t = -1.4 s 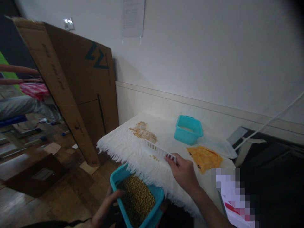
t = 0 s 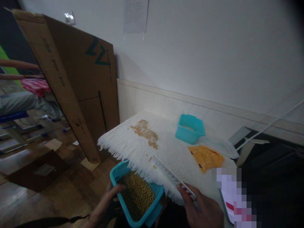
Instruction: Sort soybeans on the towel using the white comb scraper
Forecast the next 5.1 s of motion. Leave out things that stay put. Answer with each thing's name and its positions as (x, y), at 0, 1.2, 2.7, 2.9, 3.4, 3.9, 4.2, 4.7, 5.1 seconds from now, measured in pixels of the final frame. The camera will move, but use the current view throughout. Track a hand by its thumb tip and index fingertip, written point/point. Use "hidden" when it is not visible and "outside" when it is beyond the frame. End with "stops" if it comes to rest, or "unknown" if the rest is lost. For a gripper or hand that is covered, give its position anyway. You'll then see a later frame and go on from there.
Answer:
white comb scraper: (173, 178) (174, 165) (173, 153) (170, 154) (172, 153) (169, 155) (171, 158) (166, 157) (159, 170)
teal tub of soybeans: (137, 194) (135, 192) hidden (133, 191) (134, 191) (134, 191) (134, 191) (133, 190) (132, 189)
right hand: (184, 190)/(176, 187) (179, 175)/(175, 172) (179, 158)/(178, 158) (177, 159)/(175, 160) (177, 159)/(176, 160) (175, 161)/(174, 163) (176, 163)/(175, 164) (172, 162)/(170, 163) (169, 169)/(164, 170)

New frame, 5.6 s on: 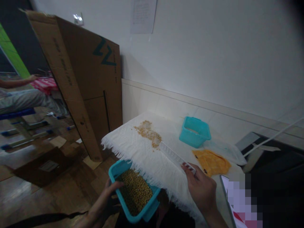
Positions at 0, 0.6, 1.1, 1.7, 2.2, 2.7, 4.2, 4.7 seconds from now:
white comb scraper: (177, 159) (175, 160) (171, 159) (163, 169) (175, 158) (173, 161) (167, 158) (167, 164)
right hand: (184, 166)/(182, 165) (183, 168)/(180, 166) (179, 165)/(177, 165) (171, 174)/(167, 175) (181, 164)/(179, 164) (180, 168)/(177, 168) (174, 161)/(172, 163) (176, 169)/(173, 169)

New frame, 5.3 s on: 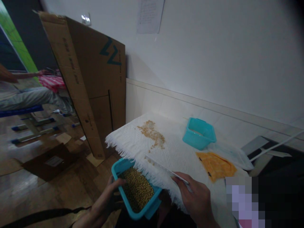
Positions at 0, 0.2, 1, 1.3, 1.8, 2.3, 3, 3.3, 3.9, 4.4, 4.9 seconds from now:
white comb scraper: (166, 172) (165, 172) (163, 156) (166, 155) (169, 156) (171, 155) (160, 167) (169, 156) (166, 149) (165, 151) (161, 156)
right hand: (176, 177)/(170, 178) (174, 172)/(170, 174) (170, 159)/(167, 161) (173, 159)/(171, 159) (176, 160)/(174, 160) (178, 161)/(175, 161) (169, 172)/(166, 173) (176, 164)/(173, 163) (173, 152)/(170, 153) (172, 154)/(170, 156) (168, 158)/(166, 160)

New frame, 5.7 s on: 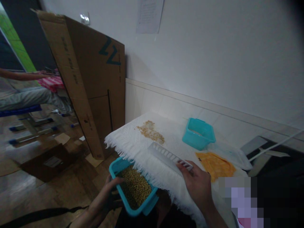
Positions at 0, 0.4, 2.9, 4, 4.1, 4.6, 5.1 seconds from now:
white comb scraper: (170, 158) (173, 148) (179, 167) (169, 171) (166, 175) (175, 161) (174, 162)
right hand: (177, 163)/(175, 166) (179, 146)/(179, 148) (188, 175)/(183, 173) (178, 180)/(170, 179) (174, 184)/(166, 182) (181, 169)/(178, 167) (181, 171)/(178, 169)

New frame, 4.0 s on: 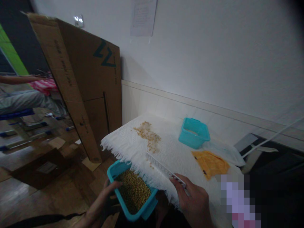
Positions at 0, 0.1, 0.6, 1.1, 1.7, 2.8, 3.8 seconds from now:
white comb scraper: (165, 171) (162, 175) (171, 161) (169, 162) (167, 162) (157, 161) (171, 158)
right hand: (174, 180)/(167, 180) (170, 184)/(163, 182) (177, 168)/(174, 167) (176, 170)/(174, 169) (174, 170)/(171, 169) (163, 166)/(161, 165) (176, 158)/(177, 159)

